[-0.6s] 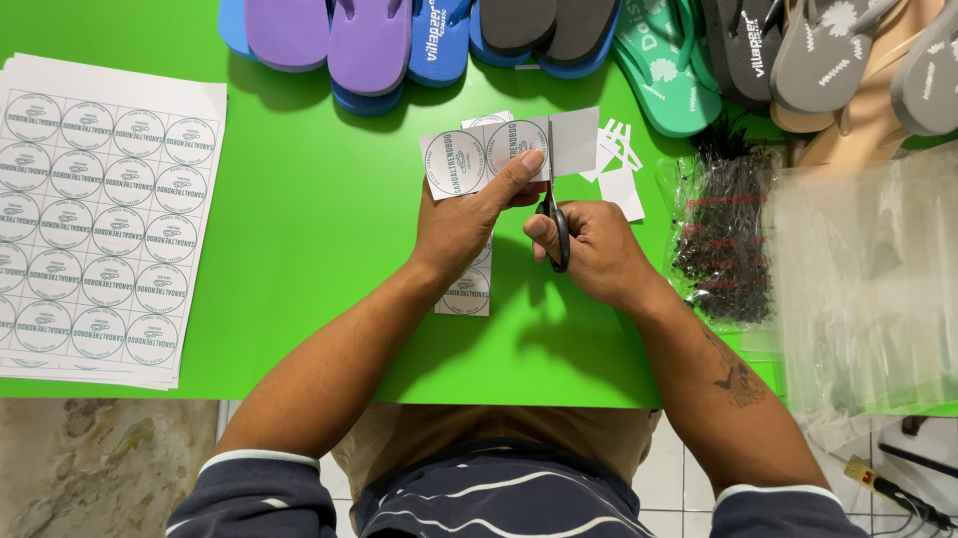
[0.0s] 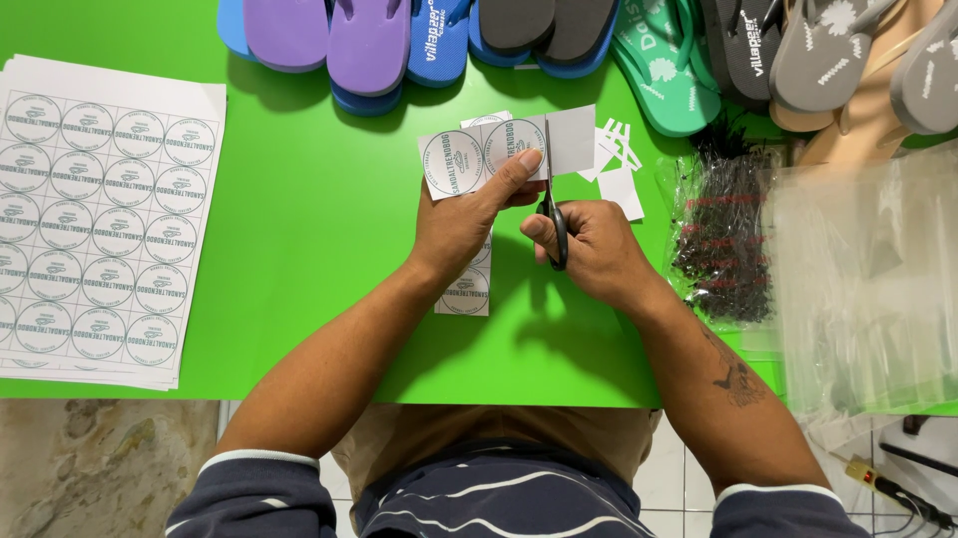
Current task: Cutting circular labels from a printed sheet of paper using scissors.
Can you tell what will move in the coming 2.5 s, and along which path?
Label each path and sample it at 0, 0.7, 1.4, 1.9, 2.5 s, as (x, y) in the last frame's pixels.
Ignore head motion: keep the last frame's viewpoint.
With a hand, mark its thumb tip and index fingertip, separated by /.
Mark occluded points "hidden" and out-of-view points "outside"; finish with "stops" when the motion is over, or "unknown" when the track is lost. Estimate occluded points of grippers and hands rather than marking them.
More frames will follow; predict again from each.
black-handled scissors: (551, 208) (557, 206) (557, 203) (561, 195) (666, 157)
paper strip with two circular labels: (484, 157) (490, 161) (491, 160) (494, 164) (517, 174)
left hand: (544, 156)/(527, 147) (550, 164)/(528, 150) (548, 163)/(533, 154) (545, 165)/(534, 151) (562, 184)/(559, 195)
right hand: (521, 213)/(538, 259) (528, 210)/(543, 256) (526, 207)/(540, 258) (531, 195)/(545, 250) (617, 145)/(607, 156)

